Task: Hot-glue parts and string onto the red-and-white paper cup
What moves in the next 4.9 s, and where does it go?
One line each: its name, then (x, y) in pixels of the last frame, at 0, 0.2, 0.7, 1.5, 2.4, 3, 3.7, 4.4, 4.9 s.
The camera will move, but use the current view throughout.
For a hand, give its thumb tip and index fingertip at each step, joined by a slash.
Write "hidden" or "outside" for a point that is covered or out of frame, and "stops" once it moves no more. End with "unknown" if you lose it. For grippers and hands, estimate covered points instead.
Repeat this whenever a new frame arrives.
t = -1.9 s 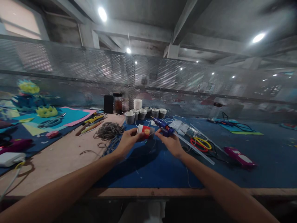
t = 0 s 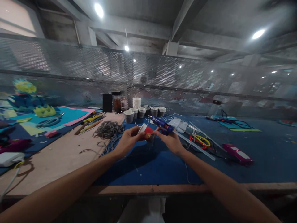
red-and-white paper cup: (147, 132) (144, 128) (140, 123) (140, 122) (138, 121) (138, 123) (144, 127) (145, 128) (147, 131)
blue hot glue gun: (163, 126) (163, 126) (160, 128) (159, 130) (157, 131) (159, 129) (163, 127) stops
left hand: (147, 132)/(147, 132) (145, 130)/(143, 130) (139, 126)/(140, 126) (139, 125)/(140, 126) (138, 125)/(138, 124) (137, 124)/(138, 125) (143, 128)/(141, 129) (145, 130)/(144, 131) (148, 134)/(146, 134)
right hand: (155, 130)/(156, 132) (155, 130)/(156, 132) (154, 132)/(156, 136) (153, 133)/(155, 137) (151, 135)/(157, 142) (153, 134)/(155, 137) (153, 132)/(156, 132) (158, 130)/(158, 129) (158, 129)/(159, 131)

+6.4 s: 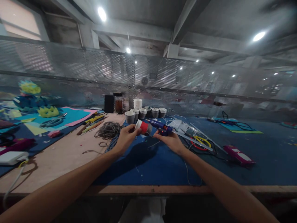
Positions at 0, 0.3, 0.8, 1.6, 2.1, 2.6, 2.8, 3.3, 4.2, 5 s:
red-and-white paper cup: (143, 127) (145, 129) (144, 129) (147, 133) (136, 119) (132, 108) (142, 112) (147, 115) (153, 131) (153, 130)
blue hot glue gun: (162, 126) (164, 125) (162, 127) (167, 123) (171, 123) (181, 115) (178, 117) (169, 123) stops
gray twine strand: (154, 144) (152, 140) (152, 139) (154, 138) (153, 138) (157, 127) (158, 123) (155, 136) hidden hidden
left hand: (143, 129)/(142, 130) (144, 130)/(143, 131) (144, 131)/(143, 131) (147, 134)/(147, 135) (136, 126)/(138, 125) (131, 114)/(130, 116) (140, 117)/(140, 117) (146, 120)/(145, 121) (153, 134)/(152, 135) (152, 133)/(152, 132)
right hand: (154, 135)/(156, 134) (158, 132)/(158, 132) (160, 132)/(161, 133) (159, 128)/(160, 129) (163, 125)/(164, 126) (172, 117)/(171, 117) (170, 118)/(167, 119) (165, 122)/(162, 127) stops

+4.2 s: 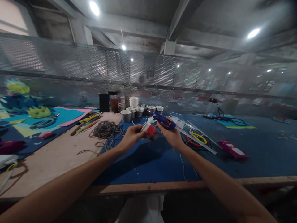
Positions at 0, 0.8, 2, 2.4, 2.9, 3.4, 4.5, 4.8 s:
red-and-white paper cup: (149, 129) (149, 129) (148, 128) (148, 127) (146, 124) (142, 120) (140, 119) (140, 119)
blue hot glue gun: (164, 121) (164, 120) (165, 119) (164, 121) (162, 122) (163, 123) (158, 126) (157, 127)
left hand: (149, 133)/(148, 133) (148, 131)/(147, 130) (147, 129)/(146, 131) (146, 127)/(146, 127) (144, 127)/(142, 124) (141, 123)/(140, 124) (139, 121)/(138, 121) (139, 121)/(138, 121)
right hand: (158, 123)/(158, 122) (160, 122)/(159, 124) (160, 122)/(160, 122) (158, 123)/(158, 125) (157, 125)/(159, 127) (156, 126)/(158, 128) (153, 130)/(158, 133) (153, 130)/(158, 134)

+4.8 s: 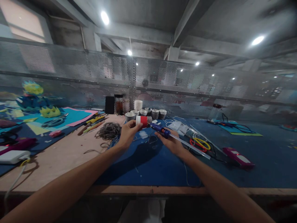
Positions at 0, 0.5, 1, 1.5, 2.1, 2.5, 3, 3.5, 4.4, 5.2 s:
red-and-white paper cup: (144, 121) (143, 121) (143, 122) (149, 126) (151, 131) (153, 133) (152, 132) (151, 132) (145, 123) (144, 122)
blue hot glue gun: (161, 130) (160, 130) (163, 127) (166, 126) (166, 127) (165, 126) (165, 125) (165, 125) (163, 127) (162, 129)
left hand: (143, 123)/(142, 124) (143, 123)/(142, 123) (142, 122)/(141, 124) (148, 127)/(145, 129) (152, 133)/(149, 133) (153, 136)/(152, 135) (151, 135)/(150, 134) (151, 132)/(150, 133) (145, 125)/(144, 126) (144, 124)/(144, 125)
right hand: (157, 133)/(161, 137) (157, 134)/(160, 138) (157, 131)/(159, 135) (158, 131)/(159, 131) (159, 130)/(160, 130) (160, 129)/(161, 130) (161, 129)/(162, 130) (160, 129)/(161, 130) (158, 131)/(161, 133) (158, 132)/(161, 135)

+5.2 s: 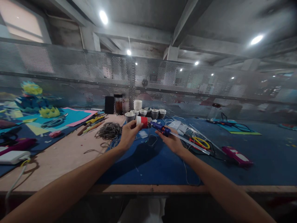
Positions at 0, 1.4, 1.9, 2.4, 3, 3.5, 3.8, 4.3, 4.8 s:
gray twine strand: (153, 141) (152, 142) (152, 142) (152, 142) (152, 142) (153, 142) (153, 142) (153, 141) (152, 131)
right hand: (158, 131)/(161, 134) (157, 132)/(162, 136) (157, 133)/(161, 137) (157, 133)/(161, 136) (157, 132)/(161, 136) (157, 132)/(161, 136) (157, 133)/(160, 136) (157, 130)/(155, 130) (156, 131)/(155, 133)

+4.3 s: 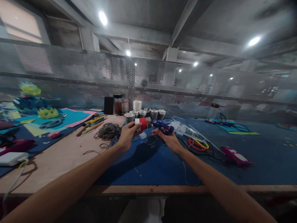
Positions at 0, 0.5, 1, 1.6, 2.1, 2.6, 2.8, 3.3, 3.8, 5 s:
red-and-white paper cup: (142, 124) (144, 126) (149, 129) (153, 135) (153, 134) (152, 134) (152, 133) (149, 129) (144, 123) (143, 122)
gray twine strand: (152, 141) (152, 132) (157, 135) (159, 135) (159, 136) (159, 136) (159, 136) (156, 140) (154, 145) (154, 144)
left hand: (143, 123)/(141, 124) (144, 126)/(143, 126) (150, 130)/(149, 131) (153, 135)/(152, 135) (152, 135)/(151, 135) (151, 132)/(150, 136) (151, 131)/(152, 132) (149, 130)/(147, 130) (144, 124)/(145, 124) (143, 124)/(144, 123)
right hand: (156, 130)/(154, 131) (156, 132)/(155, 133) (159, 127)/(158, 127) (162, 125)/(163, 127) (163, 125)/(163, 124) (162, 126)/(162, 129) (161, 125)/(162, 128) (161, 126)/(161, 127) (156, 132)/(158, 134) (157, 131)/(158, 134)

